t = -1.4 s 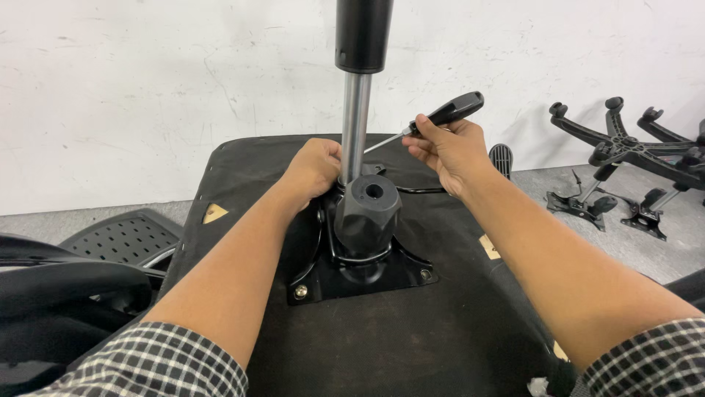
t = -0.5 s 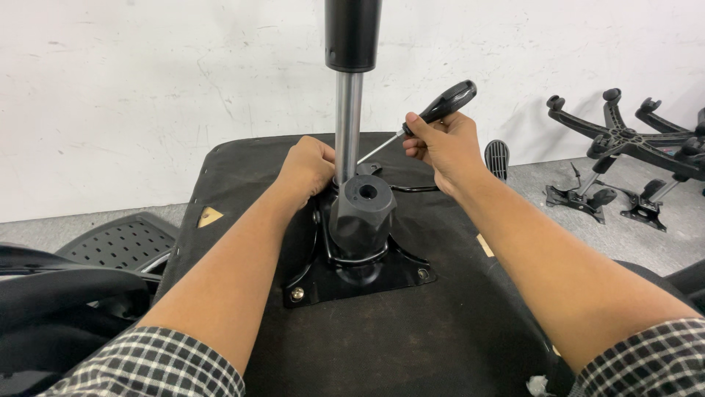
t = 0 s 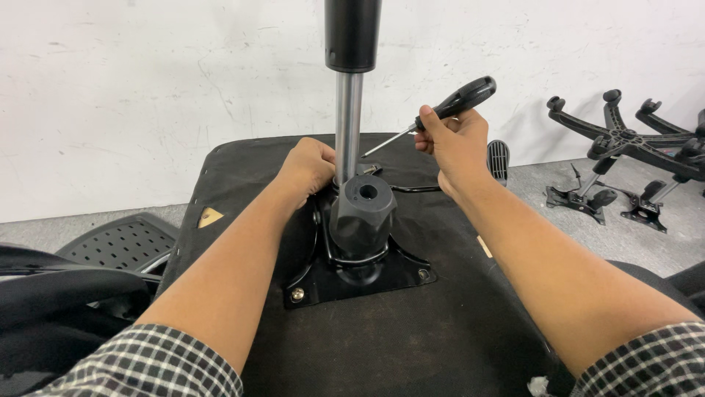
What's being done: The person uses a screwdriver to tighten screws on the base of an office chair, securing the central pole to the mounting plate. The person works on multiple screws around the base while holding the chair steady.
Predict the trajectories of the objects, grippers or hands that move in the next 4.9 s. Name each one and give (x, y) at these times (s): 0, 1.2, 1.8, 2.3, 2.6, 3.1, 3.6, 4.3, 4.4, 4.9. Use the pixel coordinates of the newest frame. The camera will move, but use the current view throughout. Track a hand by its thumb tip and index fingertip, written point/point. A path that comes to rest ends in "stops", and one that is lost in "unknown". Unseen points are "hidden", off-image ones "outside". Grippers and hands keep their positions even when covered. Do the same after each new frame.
black-handled screwdriver: (432, 116) (447, 117) (447, 112) (441, 98) (442, 97) (444, 98) (445, 102) (446, 103) (445, 103) (430, 96)
small metal screw: hidden (371, 143) (373, 146) (374, 148) (378, 147) (381, 150) (383, 153) (375, 161) (376, 162) (374, 155)
left hand: (344, 177)/(346, 177) (368, 131)/(366, 134) (368, 152)/(367, 148) (368, 151)/(371, 143) (376, 153)/(373, 147) (379, 156)/(376, 149) (380, 160)/(379, 155) (373, 154)/(371, 153) (374, 157)/(371, 153) (376, 164)/(373, 155)
right hand: (424, 108)/(429, 116) (441, 104)/(444, 117) (437, 105)/(447, 109) (433, 85)/(436, 95) (435, 84)/(435, 97) (436, 86)/(437, 99) (435, 92)/(437, 104) (434, 95)/(437, 105) (433, 95)/(437, 105) (415, 90)/(422, 96)

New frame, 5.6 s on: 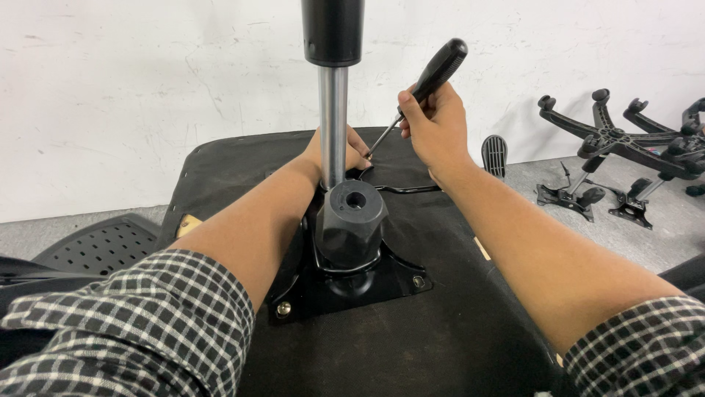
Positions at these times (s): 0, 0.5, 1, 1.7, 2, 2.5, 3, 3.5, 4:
black-handled screwdriver: (418, 95) (404, 88) (389, 84) (389, 86) (399, 86) (383, 85) (382, 84) (380, 85) (377, 81)
left hand: (368, 166)/(364, 155) (369, 164)/(366, 157) (368, 162)/(368, 157) (368, 160)/(367, 158) (370, 160)/(366, 159) (378, 165)/(364, 162) stops
right hand: (400, 92)/(408, 96) (383, 92)/(389, 87) (373, 114)/(375, 99) (369, 110)/(381, 73) (397, 62)/(424, 19) (377, 57)/(387, 3) (394, 42)/(389, 8) (371, 53)/(378, 23) (381, 44)/(376, 11)

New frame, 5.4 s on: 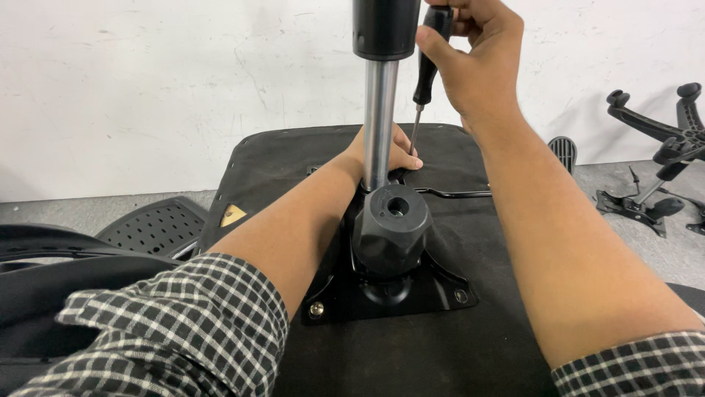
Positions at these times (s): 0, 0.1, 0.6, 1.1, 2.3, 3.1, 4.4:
left hand: (418, 165)/(410, 156) (421, 163)/(411, 155) (431, 164)/(406, 162) (422, 169)/(409, 164) (421, 174)/(407, 166) (424, 175)/(406, 168) (425, 174)/(395, 168)
right hand: (416, 28)/(425, 6) (441, 28)/(437, 10) (428, 31)/(434, 6) (420, 35)/(427, 22) (414, 46)/(422, 26) (412, 39)/(421, 38) (420, 49)/(432, 48)

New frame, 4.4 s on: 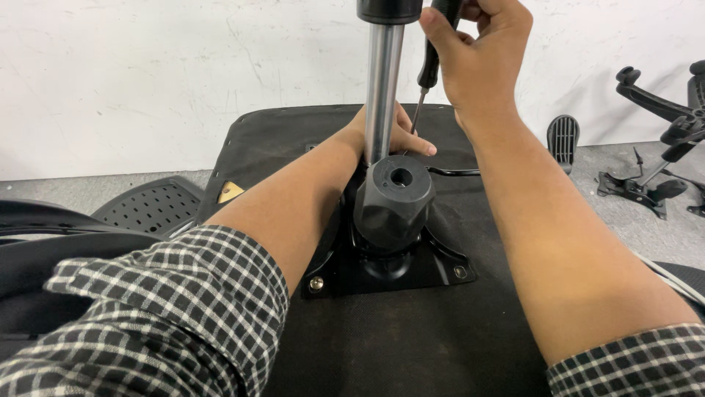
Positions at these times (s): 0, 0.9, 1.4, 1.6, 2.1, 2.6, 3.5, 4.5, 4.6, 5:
left hand: (428, 155)/(397, 149) (423, 155)/(409, 143) (422, 155)/(406, 146) (422, 154)/(407, 146) (424, 154)/(408, 139) (420, 153)/(408, 142) (421, 154)/(407, 143) (420, 154)/(404, 147) stops
right hand: (426, 18)/(439, 17) (415, 16)/(428, 13) (440, 28)/(441, 20) (415, 23)/(435, 20) (421, 21)/(439, 14) (444, 14)/(436, 18) outside outside/(458, 21) outside/(469, 24) (416, 14)/(438, 23)

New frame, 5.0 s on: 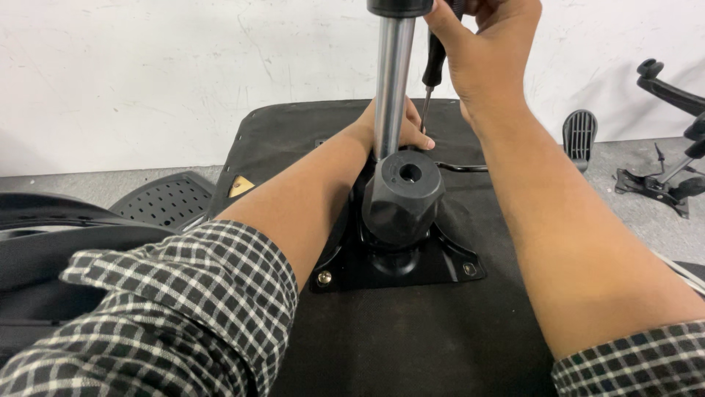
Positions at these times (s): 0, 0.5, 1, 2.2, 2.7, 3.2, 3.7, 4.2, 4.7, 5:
black-handled screwdriver: (436, 62) (429, 64) (434, 61) (440, 64) (444, 60) (438, 55) (450, 53) (439, 56) (433, 59) (441, 60)
left hand: (428, 146)/(408, 140) (430, 148)/(412, 138) (429, 150)/(413, 138) (428, 150)/(412, 135) (428, 150)/(413, 134) (427, 148)/(415, 132) (435, 128)/(421, 126) (423, 118)/(427, 127) (426, 115)/(427, 117) (428, 118)/(432, 126)
right hand: (425, 6)/(449, 15) (420, 6)/(427, 7) (442, 13)/(437, 24) (433, 28)/(443, 29) (437, 39)/(442, 46) (421, 58)/(437, 38) (424, 73)/(435, 64) (428, 89)/(432, 72) (422, 89)/(432, 65) (431, 76)/(431, 56)

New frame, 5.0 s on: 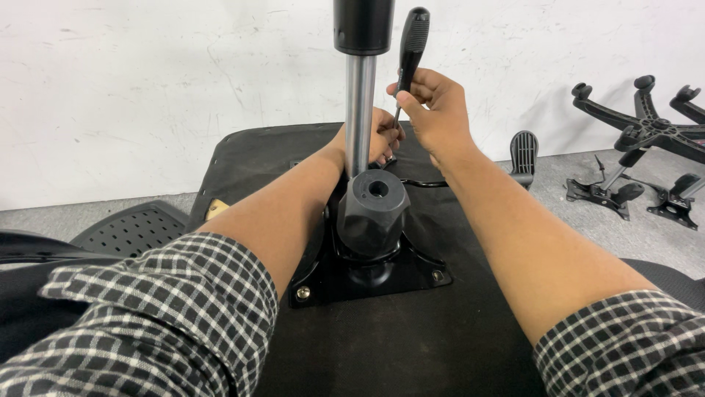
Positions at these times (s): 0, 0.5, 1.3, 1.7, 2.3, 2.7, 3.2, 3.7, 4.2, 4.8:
left hand: (398, 131)/(401, 139) (395, 131)/(394, 130) (404, 130)/(392, 130) (397, 127)/(395, 125) (399, 127)/(398, 126) (404, 134)/(397, 132) (401, 126)/(401, 137) (400, 123)/(392, 135) (406, 124)/(394, 128) (407, 127)/(396, 129)
right hand: (397, 94)/(396, 76) (397, 91)/(392, 85) (395, 96)/(397, 88) (395, 92)/(395, 81) (391, 93)/(396, 85) (388, 98)/(421, 97) (396, 96)/(396, 81) (396, 90)/(391, 83) (387, 96)/(399, 93) (386, 96)/(398, 94)

